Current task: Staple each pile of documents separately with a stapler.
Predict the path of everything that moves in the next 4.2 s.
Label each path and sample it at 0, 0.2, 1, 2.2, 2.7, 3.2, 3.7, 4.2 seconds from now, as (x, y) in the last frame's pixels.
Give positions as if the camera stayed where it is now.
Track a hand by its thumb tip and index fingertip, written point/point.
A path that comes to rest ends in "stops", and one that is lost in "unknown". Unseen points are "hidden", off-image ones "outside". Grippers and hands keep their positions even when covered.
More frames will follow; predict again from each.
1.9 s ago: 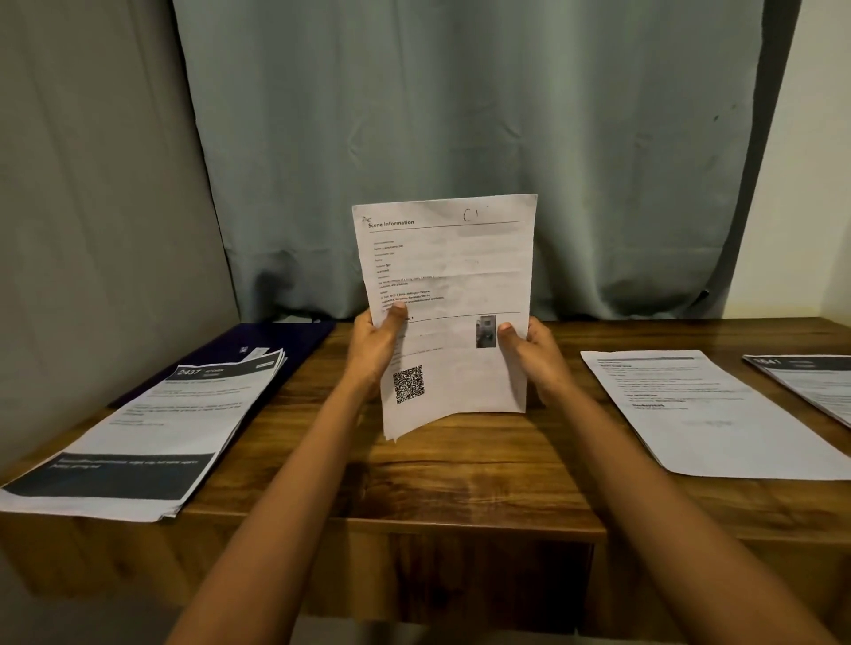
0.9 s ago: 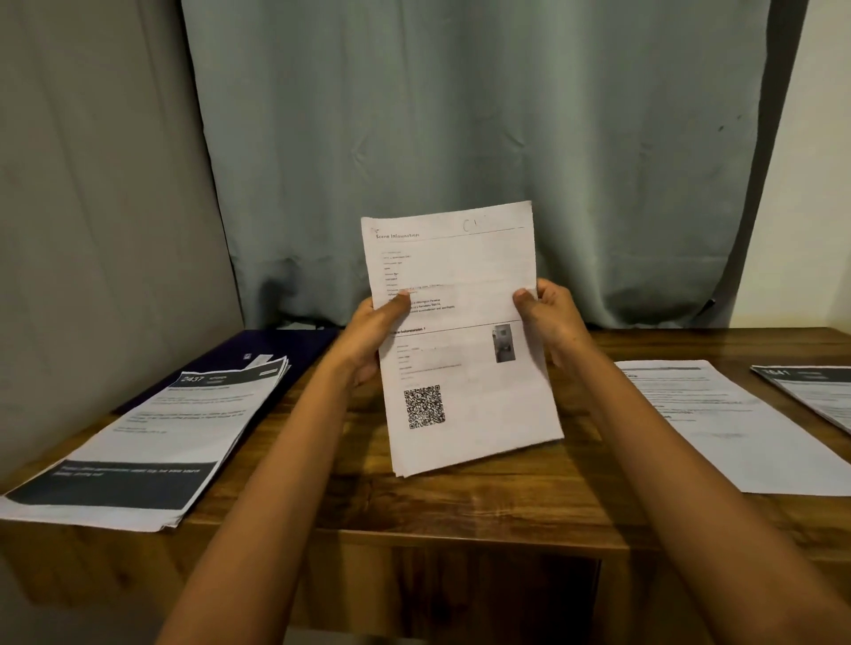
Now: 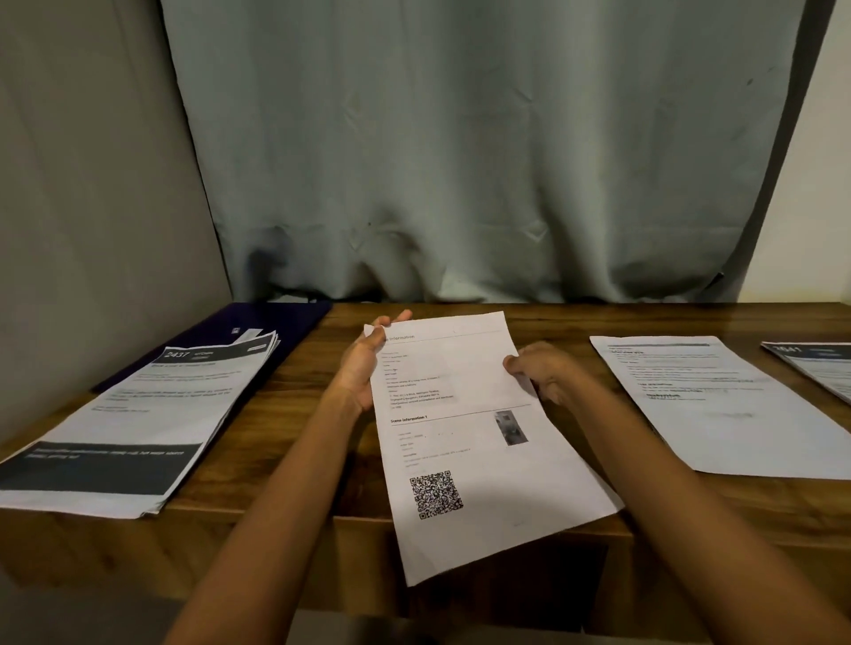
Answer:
document set with QR code and photo: (463, 423) (467, 435) (461, 444) (462, 447) (453, 450) stops
small blue and silver stapler: hidden hidden (414, 335) (414, 335) (396, 335) (421, 313) (410, 320) (391, 332)
left hand: (387, 327)/(395, 323) (394, 339)/(399, 336) (397, 335)/(406, 342) (375, 354)/(387, 354) (377, 357)/(388, 355) (377, 358)/(390, 356) (372, 367)/(380, 359) (367, 371)/(370, 362)
right hand: (503, 360)/(506, 370) (501, 336)/(508, 337) (439, 343)/(434, 349) (452, 338)/(450, 343) (404, 341)/(411, 338) (426, 318)/(424, 310) (418, 325)/(411, 313) (396, 340)/(391, 325)

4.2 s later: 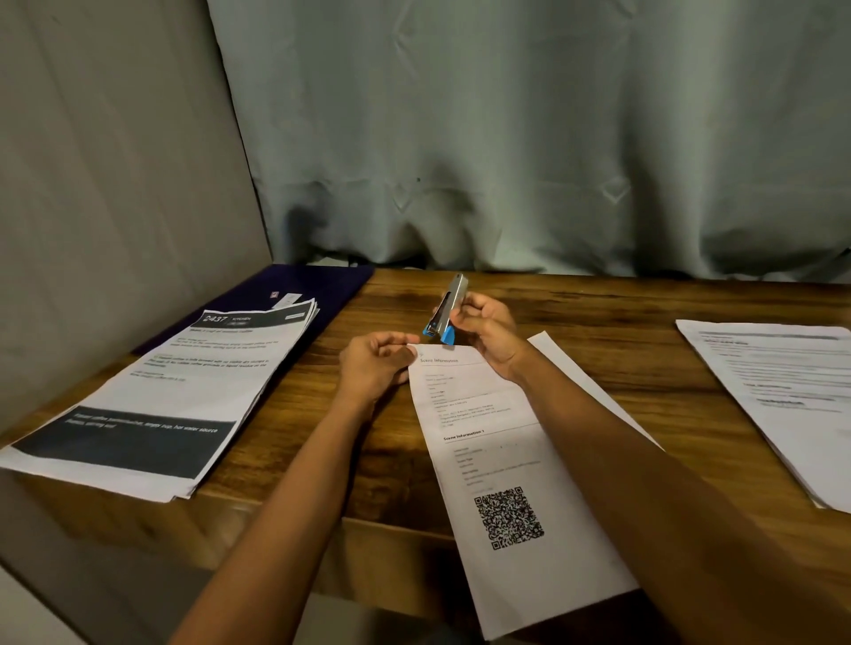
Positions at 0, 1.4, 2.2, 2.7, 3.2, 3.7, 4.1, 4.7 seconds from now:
document set with QR code and photo: (508, 447) (508, 448) (509, 447) (513, 441) (494, 423) (462, 394) (424, 341) (267, 342)
small blue and silver stapler: (447, 310) (435, 327) (438, 326) (522, 301) (555, 324) (572, 333) stops
left hand: (414, 350)/(417, 340) (417, 346)/(417, 334) (445, 370)/(422, 352) (420, 356)/(417, 344) (406, 347)/(404, 335) (376, 327)/(369, 317) (340, 300)/(335, 283) (219, 413)/(214, 368)
right hand: (448, 316)/(441, 298) (432, 332)/(425, 324) (437, 327)/(430, 314) (515, 299)/(526, 285) (558, 315)/(570, 333) (532, 371)/(526, 376) (496, 347)/(489, 341) (311, 343)/(315, 330)

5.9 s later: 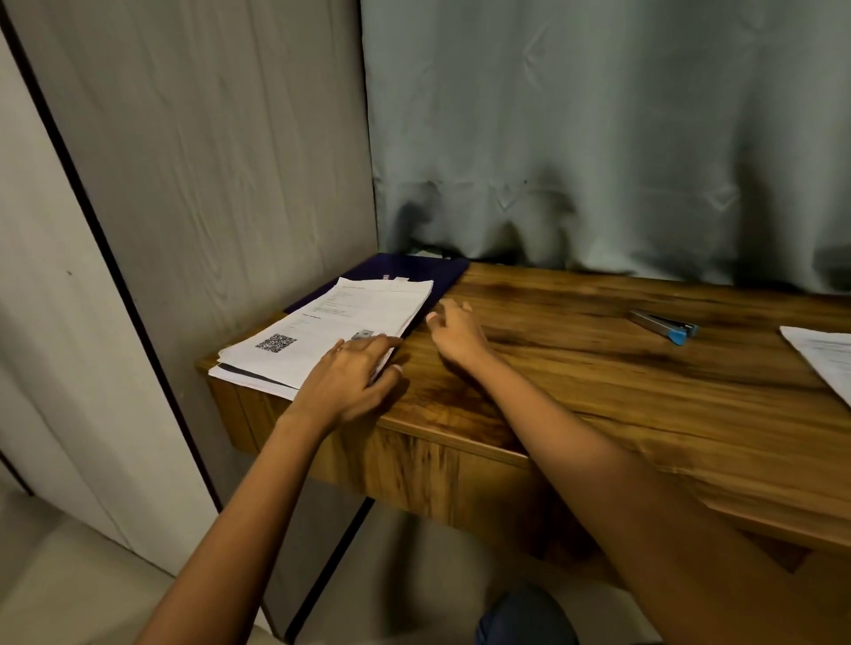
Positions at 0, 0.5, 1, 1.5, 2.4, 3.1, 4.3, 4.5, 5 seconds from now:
white document set with plain text: (824, 355) (824, 355) (824, 355) (824, 355) outside (762, 287) (689, 329) (672, 359) (651, 393)
left hand: (400, 365)/(402, 339) (576, 366)/(570, 340) (809, 405)/(781, 370) outside (782, 374)/(732, 320) (662, 255)/(643, 246) (595, 215)/(620, 214) (570, 243)/(587, 225) (568, 298)/(577, 279)
right hand: (432, 311)/(439, 305) (604, 331)/(600, 321) outside outside outside (796, 316)/(791, 293) (715, 323)/(695, 307) (705, 348)/(682, 338) (590, 293)/(589, 273)

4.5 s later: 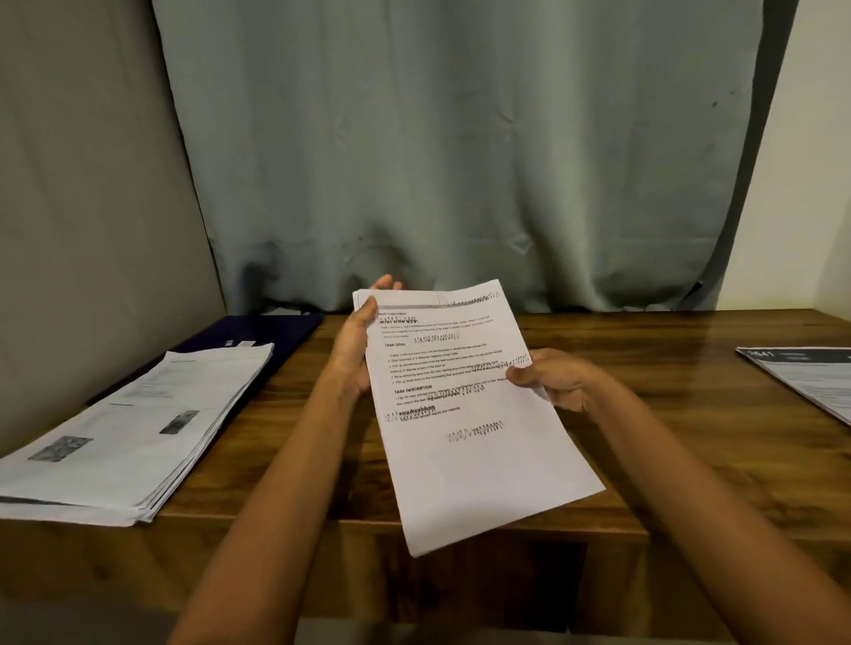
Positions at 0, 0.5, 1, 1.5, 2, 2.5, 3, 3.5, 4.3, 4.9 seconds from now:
white document set with plain text: (456, 399) (455, 434) stops
left hand: (380, 298)/(393, 281) (393, 347)/(398, 329) (369, 335)/(403, 342) (371, 335)/(407, 337) (384, 331)/(413, 344) (384, 332)/(415, 341) (383, 334)/(410, 341) (385, 332)/(411, 341) (389, 332)/(413, 342) (392, 333)/(416, 344)
right hand: (504, 377)/(490, 370) (408, 341)/(406, 323) (400, 347)/(399, 330) (407, 341)/(409, 336) (398, 335)/(392, 321) (401, 333)/(395, 319) (403, 331)/(400, 330) (403, 330)/(399, 327) (400, 331)/(398, 327) (394, 328)/(390, 322)

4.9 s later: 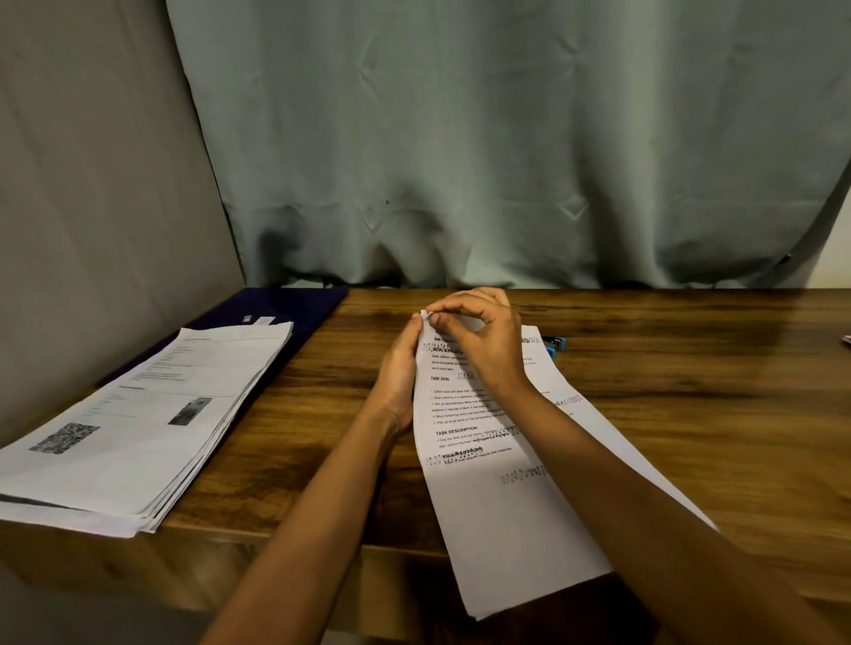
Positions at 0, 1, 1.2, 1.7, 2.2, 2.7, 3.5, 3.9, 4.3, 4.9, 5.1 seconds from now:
white document set with plain text: (505, 444) (503, 445) (500, 441) (487, 433) (477, 437) (467, 441) (465, 445) (459, 450) stops
small blue and silver stapler: (553, 346) (553, 346) (553, 346) (545, 345) (537, 344) (530, 343) (443, 277) (422, 309) (403, 321) (386, 330) (386, 330)
left hand: (427, 315)/(455, 329) (429, 312)/(455, 314) (414, 309)/(445, 305) (387, 316)/(401, 321) (378, 328)/(392, 326) (361, 342)/(376, 340) (366, 342)/(383, 340) (367, 343)/(380, 336) (357, 351)/(363, 340) stops
right hand: (430, 310)/(426, 303) (428, 314)/(427, 283) (450, 308)/(443, 290) (493, 315)/(488, 324) (504, 322)/(503, 319) (516, 327)/(544, 330) (441, 281)/(441, 267) (422, 314)/(423, 292) (407, 322)/(406, 298) (391, 328)/(383, 313) (389, 328)/(383, 314)

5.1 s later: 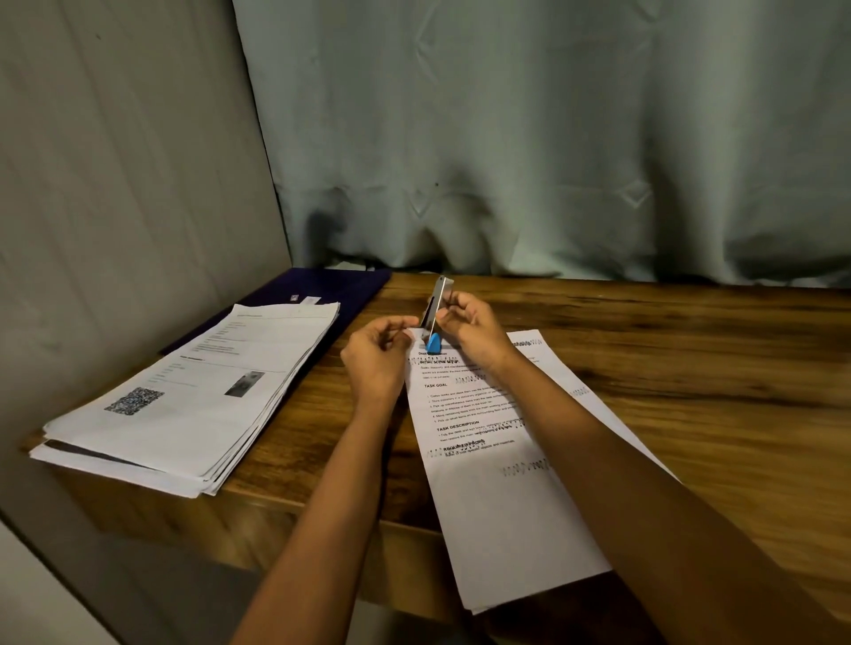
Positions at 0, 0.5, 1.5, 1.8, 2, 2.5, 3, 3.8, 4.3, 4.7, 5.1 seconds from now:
white document set with plain text: (503, 439) (504, 441) (511, 437) (506, 428) (494, 421) (485, 414) (497, 428) (495, 415) stops
small blue and silver stapler: (436, 315) (442, 313) (516, 281) (578, 339) (594, 344) (608, 356) stops
left hand: (404, 331)/(409, 319) (436, 342)/(420, 334) (418, 351)/(415, 337) (424, 345)/(422, 334) (428, 342)/(427, 329) (467, 356)/(419, 336) (480, 570)/(421, 424) (440, 494)/(427, 437) (538, 470)/(519, 399) outside/(813, 407) outside
right hand: (437, 313)/(432, 299) (440, 315)/(432, 299) (523, 284)/(522, 272) (579, 338)/(587, 338) (593, 346)/(605, 346) (581, 377)/(588, 373) (585, 535)/(599, 431) (590, 499)/(595, 445) (648, 455)/(649, 429) outside outside

